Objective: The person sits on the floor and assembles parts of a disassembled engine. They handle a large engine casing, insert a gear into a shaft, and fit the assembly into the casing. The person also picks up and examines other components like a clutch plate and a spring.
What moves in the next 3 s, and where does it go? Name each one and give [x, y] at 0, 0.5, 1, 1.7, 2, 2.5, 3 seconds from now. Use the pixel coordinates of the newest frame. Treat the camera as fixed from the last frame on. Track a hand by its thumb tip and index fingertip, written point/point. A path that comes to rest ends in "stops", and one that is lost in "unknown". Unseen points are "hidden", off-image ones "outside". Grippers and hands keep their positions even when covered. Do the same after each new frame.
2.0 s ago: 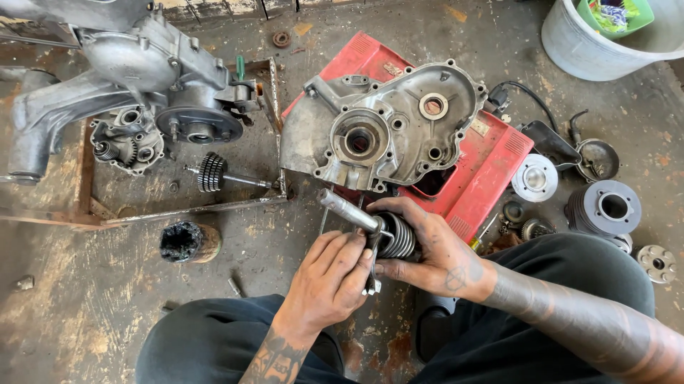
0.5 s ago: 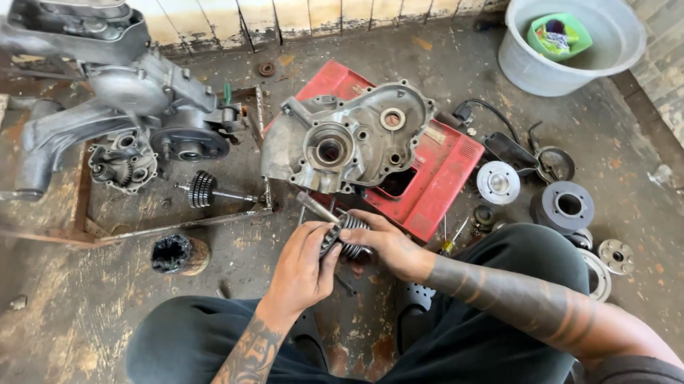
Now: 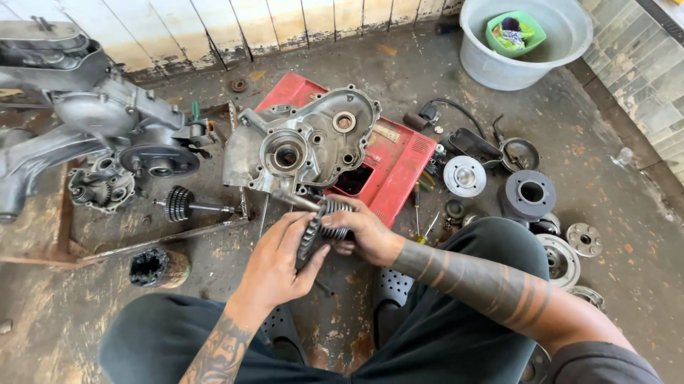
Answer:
kickstart shaft with toothed sector gear: [312, 222] [409, 138] [489, 100] [540, 91] [523, 63] [459, 75] [449, 97]
coil return spring: [337, 219] [424, 161] [493, 128] [544, 121] [532, 96] [470, 95] [457, 109]
left hand: [328, 246]/[316, 216] [291, 243]/[292, 190] [238, 188]/[226, 165] [312, 216]/[307, 195] [297, 227]/[293, 205] [286, 193]/[292, 170] [302, 184]/[313, 162]
right hand: [329, 218]/[319, 208] [432, 146]/[410, 145] [517, 108]/[488, 115] [575, 98]/[530, 84] [562, 64]/[528, 84] [478, 77]/[459, 88] [460, 88]/[446, 99]

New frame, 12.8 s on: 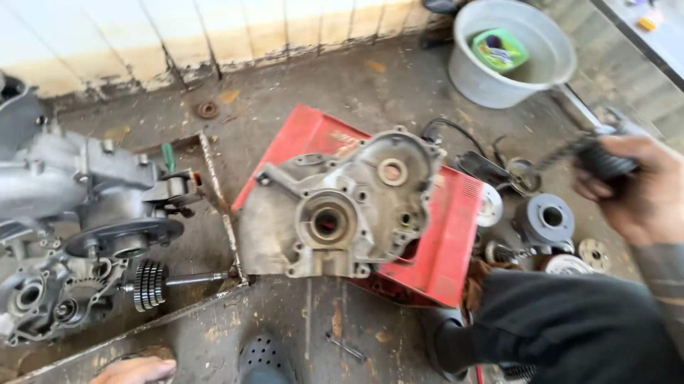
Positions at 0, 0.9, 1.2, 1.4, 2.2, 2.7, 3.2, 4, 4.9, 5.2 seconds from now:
kickstart shaft with toothed sector gear: [582, 139] [492, 196] [476, 263] [473, 293] [544, 322] outside [508, 304] [470, 301] [414, 322] [421, 330]
coil return spring: [606, 161] [531, 212] [514, 266] [508, 289] [548, 303] [562, 298] [560, 284] [536, 307] [537, 346] [507, 313]
left hand: outside/[169, 370] [493, 306]/[400, 181] [527, 345]/[463, 235] outside/[477, 258] outside/[609, 281] outside/[577, 272] outside/[453, 236] [460, 359]/[454, 267] [364, 294]/[429, 278] [374, 309]/[440, 284]
right hand: [616, 145]/[595, 150] [523, 235]/[485, 189] [497, 318]/[471, 257] [497, 337]/[464, 278] [534, 361]/[501, 259] [546, 355]/[509, 268] [539, 336]/[521, 249] [509, 353]/[528, 269] outside/[525, 300] [478, 367]/[498, 265]

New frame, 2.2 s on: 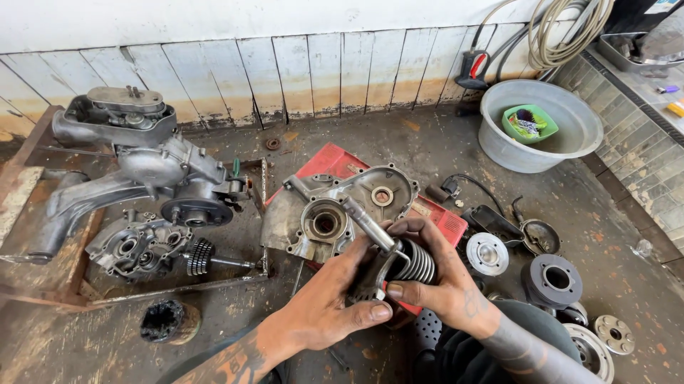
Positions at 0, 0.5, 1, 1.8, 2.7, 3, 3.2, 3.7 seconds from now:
kickstart shaft with toothed sector gear: [379, 251] [365, 246] [349, 227] [363, 252] [348, 279] stops
coil return spring: [413, 263] [423, 263] [430, 258] [413, 270] [395, 283] [391, 268] [386, 266] [384, 258]
left hand: [388, 310]/[406, 228] [365, 312]/[376, 213] [338, 278]/[349, 206] [339, 268]/[369, 239] [319, 251]/[366, 256] [321, 259]/[369, 257] [319, 256]/[364, 248] [319, 254]/[366, 239]
right hand: [395, 294]/[391, 235] [405, 294]/[396, 241] [410, 288]/[410, 234] [395, 300]/[405, 242] [373, 307]/[386, 249] [368, 298]/[388, 237] [380, 304]/[382, 235] [378, 290]/[386, 234]

